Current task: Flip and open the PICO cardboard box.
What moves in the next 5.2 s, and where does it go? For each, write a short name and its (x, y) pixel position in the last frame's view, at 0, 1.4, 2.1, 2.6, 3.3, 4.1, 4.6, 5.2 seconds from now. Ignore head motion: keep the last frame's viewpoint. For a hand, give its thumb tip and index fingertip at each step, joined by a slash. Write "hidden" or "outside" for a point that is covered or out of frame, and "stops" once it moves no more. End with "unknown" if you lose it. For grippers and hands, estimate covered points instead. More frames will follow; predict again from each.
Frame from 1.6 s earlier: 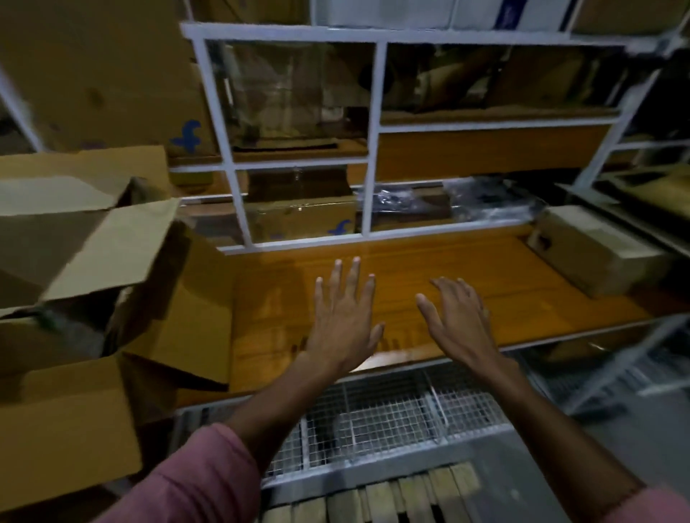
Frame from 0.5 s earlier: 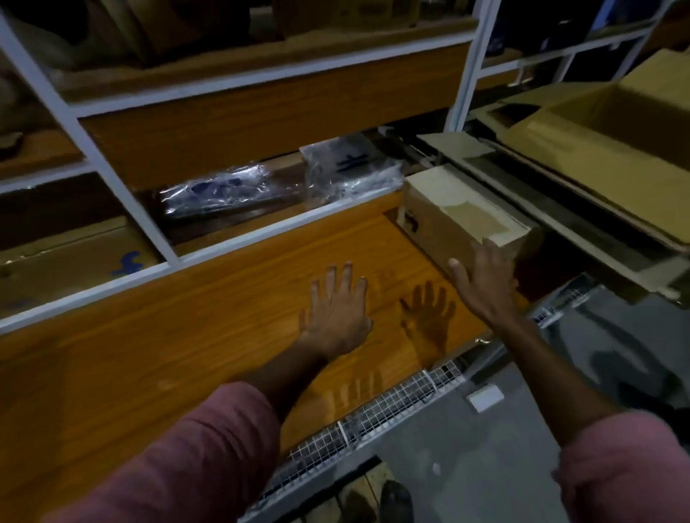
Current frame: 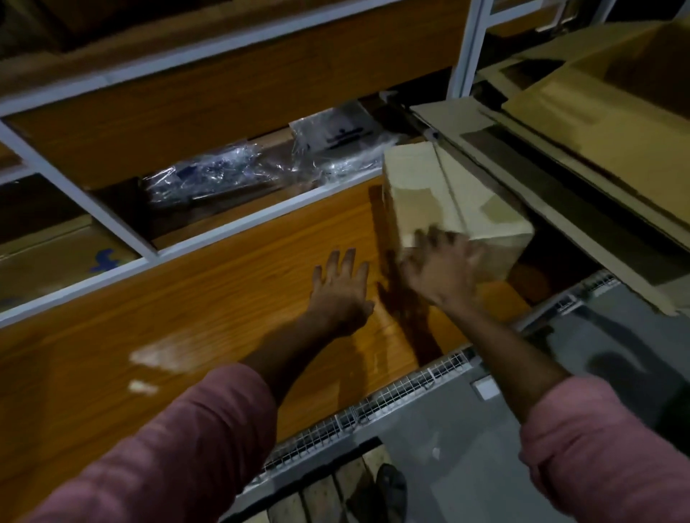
small PICO cardboard box: (453, 210) (160, 343) (90, 375) (75, 344) (18, 382) (51, 433) (14, 436) (82, 412)
left hand: (375, 298)/(364, 257) (184, 352)/(176, 343) (13, 399)/outside outside outside outside outside outside/(3, 469)
right hand: (402, 255)/(422, 232) (204, 325)/(211, 319) (83, 374)/(117, 333) (80, 370)/(98, 300) (72, 444)/(120, 423) (68, 479)/(97, 455) outside (17, 513)/(25, 479)

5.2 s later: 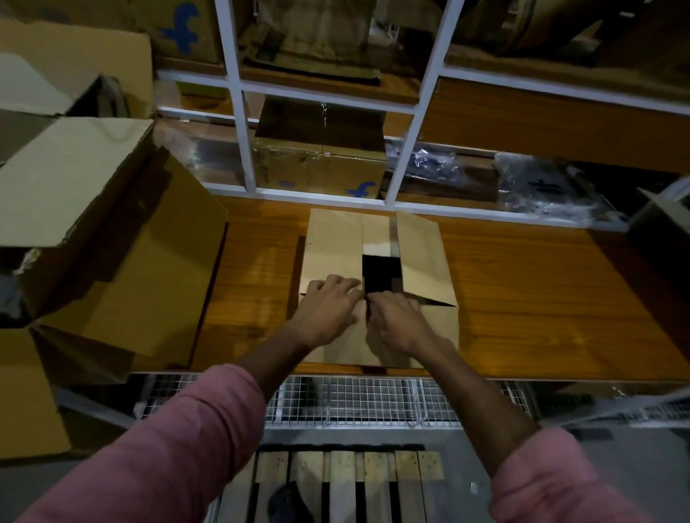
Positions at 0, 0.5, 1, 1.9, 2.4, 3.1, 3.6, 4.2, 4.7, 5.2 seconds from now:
small PICO cardboard box: (378, 280) (377, 273) (383, 282) (405, 283) (396, 284) (386, 281) (388, 277) (391, 278) (383, 284) (386, 282)
left hand: (357, 314)/(364, 286) (351, 317)/(362, 293) (390, 310)/(380, 305) (431, 309)/(423, 300) (347, 286)/(325, 265) (336, 286)/(318, 272) (339, 282)/(322, 270) (362, 329)/(342, 303) (334, 366)/(321, 295) (336, 342)/(333, 261)
right hand: (375, 317)/(371, 301) (378, 313)/(371, 308) (426, 293)/(450, 268) (440, 296)/(429, 291) (434, 299)/(419, 293) (384, 239)/(379, 219) (399, 258)/(392, 236) (420, 343)/(450, 305) (403, 364)/(431, 320) (413, 356)/(454, 277)

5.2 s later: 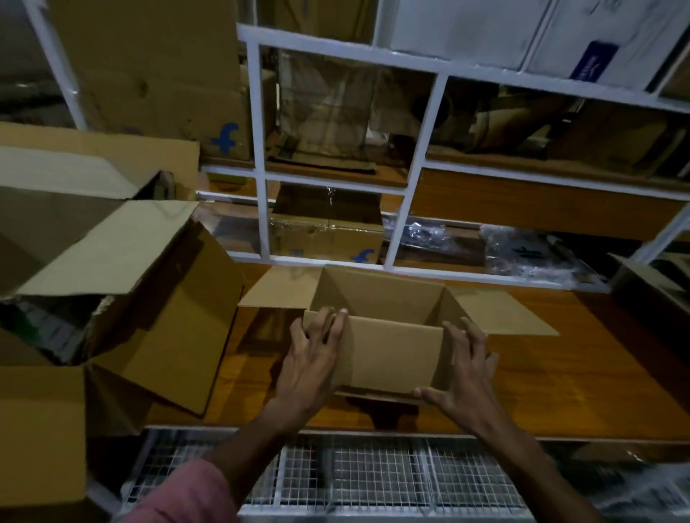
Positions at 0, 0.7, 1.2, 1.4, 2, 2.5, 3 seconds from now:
small PICO cardboard box: (386, 329) (189, 81) outside outside outside outside outside
left hand: (343, 387)/(340, 310) (136, 202)/(52, 21) outside outside outside outside outside
right hand: (414, 398)/(444, 323) (270, 218)/(314, 62) outside outside outside outside outside

